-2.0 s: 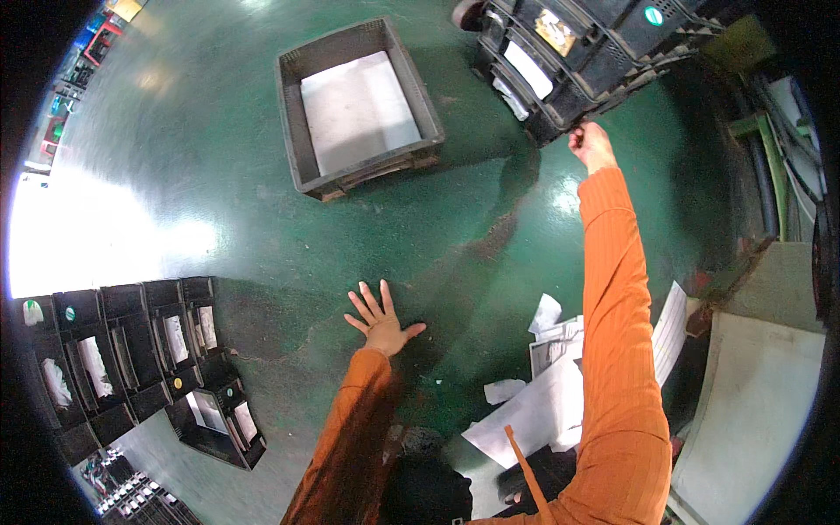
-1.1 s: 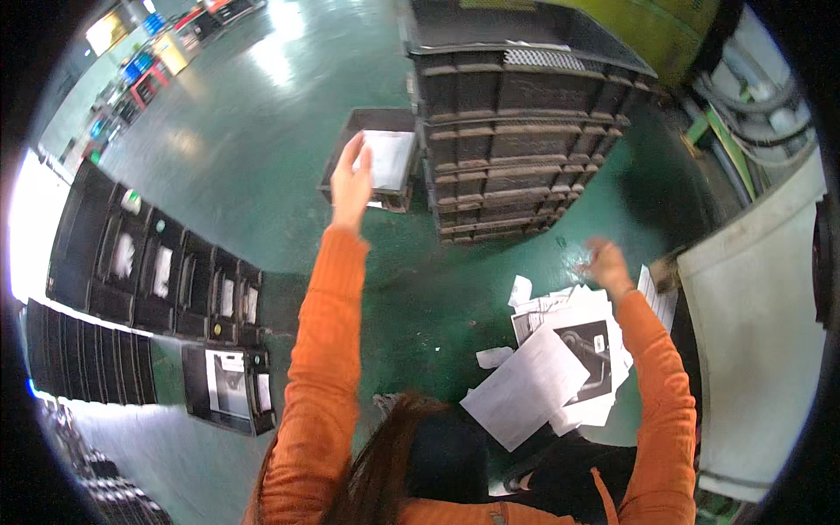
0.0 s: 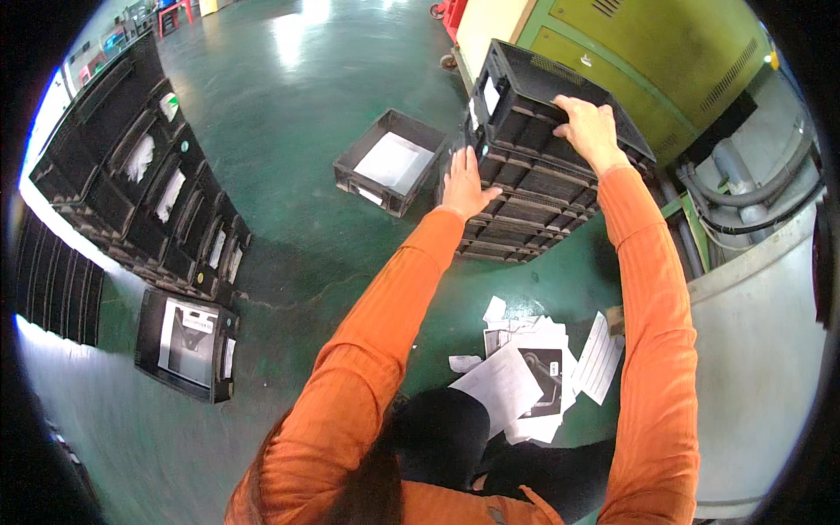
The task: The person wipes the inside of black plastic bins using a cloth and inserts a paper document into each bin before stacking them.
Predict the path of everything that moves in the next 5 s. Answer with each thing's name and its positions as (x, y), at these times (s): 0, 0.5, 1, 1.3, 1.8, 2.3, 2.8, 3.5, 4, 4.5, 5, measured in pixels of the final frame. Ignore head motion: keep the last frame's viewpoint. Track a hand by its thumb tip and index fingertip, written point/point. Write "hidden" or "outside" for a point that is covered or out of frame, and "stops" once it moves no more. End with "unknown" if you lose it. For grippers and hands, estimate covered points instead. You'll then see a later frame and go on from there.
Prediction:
black plastic bin with white label: (551, 105) (559, 103) (567, 189) (536, 204) (406, 268) (404, 287) (407, 270) (418, 269) (428, 271) (410, 275) (342, 308)
handwritten paper label: (491, 94) (482, 71) (528, 200) (495, 301) (421, 303) (415, 307) (498, 316) hidden hidden hidden hidden
white label scrap: hidden hidden hidden hidden hidden hidden (423, 277) (438, 270) (447, 275) (515, 316) hidden
left hand: (499, 191)/(466, 147) (509, 184)/(473, 153) (374, 126)/(411, 93) (427, 257)/(402, 205) (395, 274)/(351, 266) (403, 283)/(369, 276) (417, 263)/(372, 248) (424, 261)/(379, 245) (436, 268)/(394, 254) (415, 296)/(392, 269) (291, 359)/(295, 349)
right hand: (560, 130)/(559, 105) (567, 124)/(564, 93) (708, 180)/(676, 86) (685, 125)/(621, 47) (454, 267)/(441, 249) (437, 281)/(432, 274) (526, 313)/(528, 311) (429, 303)/(433, 293) (449, 289)/(453, 287) (521, 314)/(521, 311) (397, 285)/(394, 278)

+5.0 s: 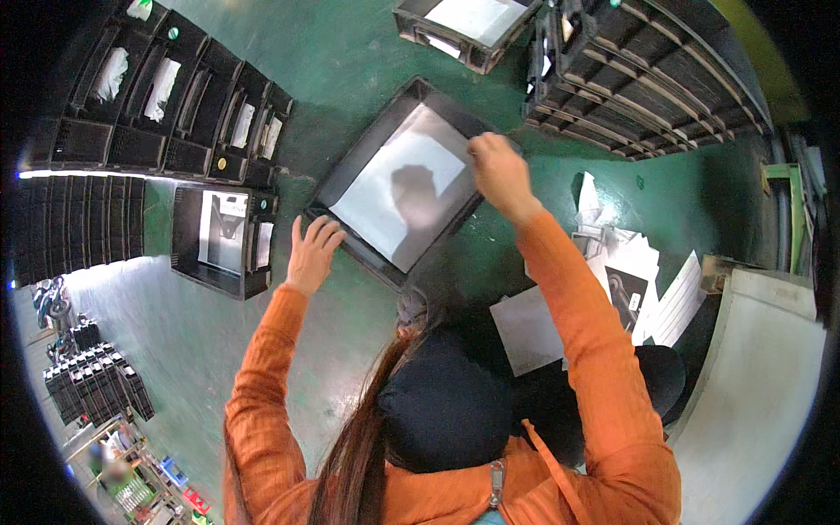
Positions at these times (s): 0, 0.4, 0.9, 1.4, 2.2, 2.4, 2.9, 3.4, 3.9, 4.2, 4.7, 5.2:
black plastic bin with white label: (404, 181) (423, 185) (425, 182) (428, 186) (447, 163) (391, 131) (434, 185) (467, 156) (465, 187) (471, 185) (472, 189) (471, 191)
blank white paper sheet: (400, 184) (409, 188) (407, 189) (605, 268) (585, 301) stops
gray cloth: (417, 307) (417, 307) (417, 307) (417, 307) (648, 214) (711, 256) (732, 287) (739, 291) (456, 188) (423, 177) (437, 180) (519, 179)
left hand: (334, 246)/(339, 233) (377, 266)/(340, 245) (374, 258)/(337, 232) (427, 304)/(429, 276) (401, 208)/(392, 205) (305, 159)/(329, 162) (366, 213)/(391, 217) (433, 209)/(409, 216) (378, 199)/(358, 181) (390, 175)/(376, 161) stops
right hand: (477, 160)/(473, 150) (464, 154)/(474, 148) (461, 160)/(465, 150) (649, 287)/(655, 276) (652, 181)/(654, 189) (744, 209)/(721, 205) (796, 244)/(775, 240) (787, 207)/(753, 203) (504, 175)/(509, 150) (407, 209)/(400, 179) (419, 202)/(418, 177) (544, 198)/(544, 188)

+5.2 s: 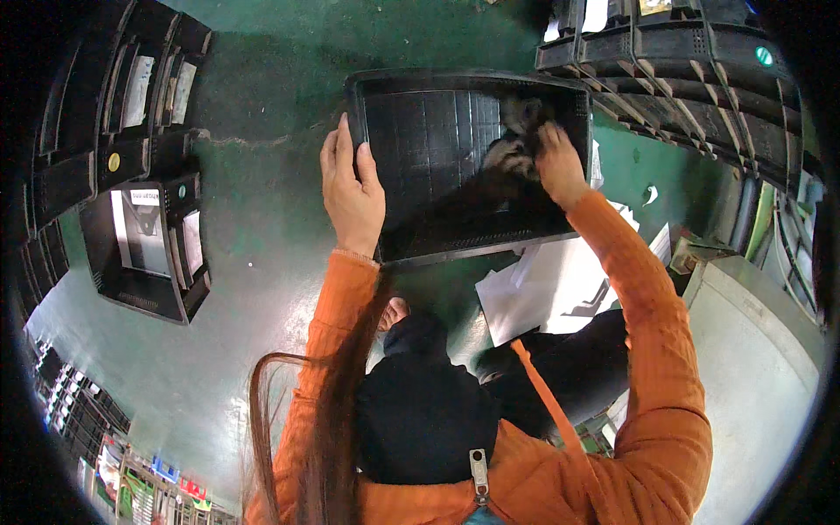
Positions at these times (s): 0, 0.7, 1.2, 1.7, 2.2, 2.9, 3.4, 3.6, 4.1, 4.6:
black plastic bin with white label: (470, 164) (472, 165) (476, 159) (479, 167) (476, 169) (484, 175) (503, 180) stops
gray cloth: (518, 142) (494, 136) (432, 130) (378, 77) (559, 153) (361, 194) (375, 108) (474, 214) (508, 307) (492, 306)
paper printed with a dark part photo: hidden hidden hidden hidden hidden hidden hidden hidden (594, 266) (685, 363)
left hand: (362, 147)/(346, 118) (367, 143)/(352, 115) (370, 146)/(342, 116) (373, 160)/(350, 116) (375, 153)/(349, 110) (332, 145)/(371, 124) (350, 144)/(376, 106) (498, 204)/(507, 182) (536, 324)/(531, 309) (582, 300)/(606, 241)
right hand: (539, 164)/(538, 150) (503, 145)/(506, 119) (454, 127)/(453, 106) (422, 69)/(424, 61) (576, 173)/(581, 157) (371, 218)/(370, 211) (532, 173)/(545, 137) (628, 235)/(632, 231) (609, 270)/(613, 273) (704, 330)/(697, 324)

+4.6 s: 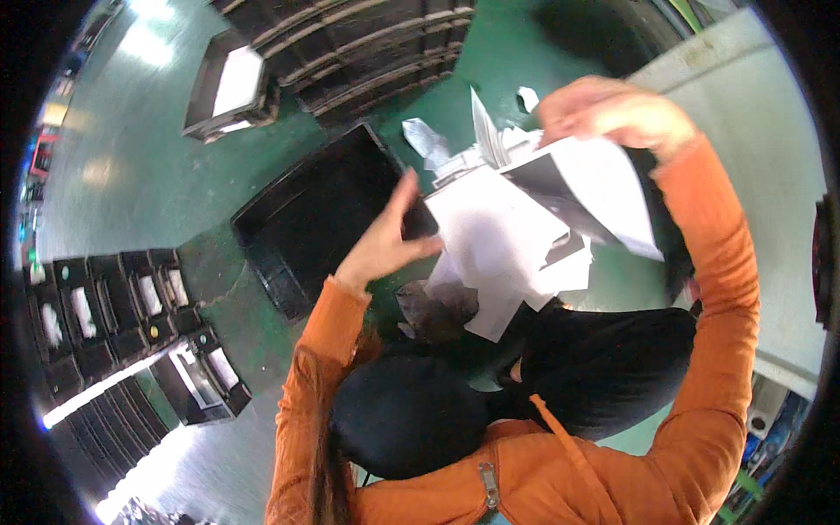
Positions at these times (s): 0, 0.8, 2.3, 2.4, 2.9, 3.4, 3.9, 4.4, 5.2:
black plastic bin with white label: (328, 220) (328, 220) (238, 331) (222, 370) (183, 402) (173, 396) stops
black plastic bin with stained bottom: outside outside outside outside outside outside outside (181, 123) (240, 229)
paper printed with a dark part photo: (584, 194) (437, 194) (236, 337) (221, 374) (186, 400) (177, 396) (170, 397) stops
left hand: (433, 251)/(416, 187) (351, 197)/(360, 176) (207, 381)/(186, 371) (198, 415)/(181, 411) (208, 431)/(199, 436) (194, 437)/(189, 444) (205, 457)/(193, 460) (159, 334)/(149, 309) (232, 324)/(204, 317)
right hand: (560, 132)/(560, 139) (474, 50)/(484, 55) (302, 237)/(295, 199) (263, 291)/(257, 253) (171, 362)/(179, 348) (160, 373)/(169, 337) outside (236, 222)/(224, 219) (351, 267)/(321, 267)

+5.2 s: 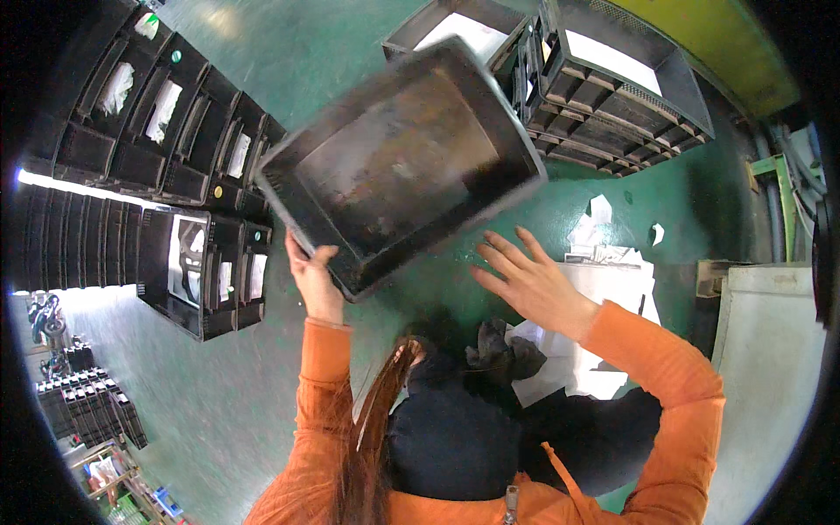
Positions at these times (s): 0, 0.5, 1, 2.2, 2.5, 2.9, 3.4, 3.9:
black plastic bin with stained bottom: (400, 168) (411, 38) (363, 150) (459, 207) stops
smudged white paper with punched holes: hidden hidden hidden (638, 341) (636, 331) (660, 373) (677, 285) (441, 171)
left hand: (333, 246)/(301, 216) (374, 75)/(353, 69) (320, 219)/(325, 212) (462, 263)/(476, 239) (436, 258)/(452, 232) (478, 255)/(497, 232) (586, 256)/(584, 262) (390, 150)/(391, 139)
right hand: (507, 284)/(484, 267) (584, 336)/(577, 318) (614, 346)/(617, 340) (631, 349)/(631, 349) (631, 334)/(632, 337) (695, 348)/(687, 343) (608, 321)/(614, 307) (556, 321)/(561, 312)

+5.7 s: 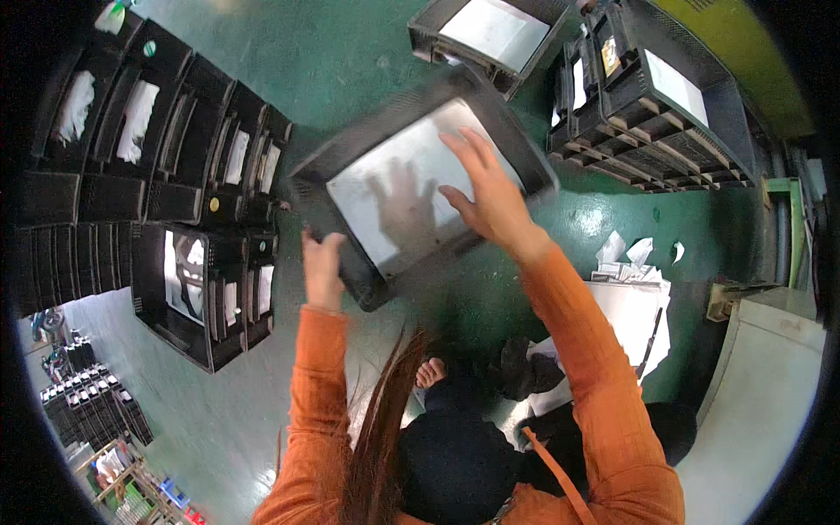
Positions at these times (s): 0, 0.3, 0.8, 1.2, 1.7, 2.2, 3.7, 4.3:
black plastic bin with stained bottom: (420, 184) (400, 49) (516, 3) outside stops
black plastic bin with orange label: (676, 92) (676, 92) (676, 92) (676, 92) (653, 119) (487, 187) (491, 236) (490, 238)
gray cloth: (528, 369) (528, 369) (528, 369) (528, 369) (528, 369) hidden (520, 360) (636, 279)
smudged white paper with punched holes: (413, 186) (409, 58) (526, 3) outside outside outside hidden hidden
white paper sheet with gray smudge: (676, 87) (676, 87) (676, 87) (676, 87) (653, 116) (474, 187) (617, 340) hidden
left hand: (356, 229)/(337, 210) (341, 111)/(324, 106) (480, 2)/(439, 23) (490, 44)/(454, 47) (491, 126)/(476, 108) (380, 270)/(381, 256) (373, 264)/(355, 234) (432, 255)/(404, 233)
right hand: (444, 198)/(450, 144) (544, 234)/(549, 206) (604, 310)/(610, 296) (696, 150)/(709, 113) (630, 253)/(629, 239) (451, 346)/(448, 326) (518, 375)/(528, 366) (752, 271)/(722, 224)

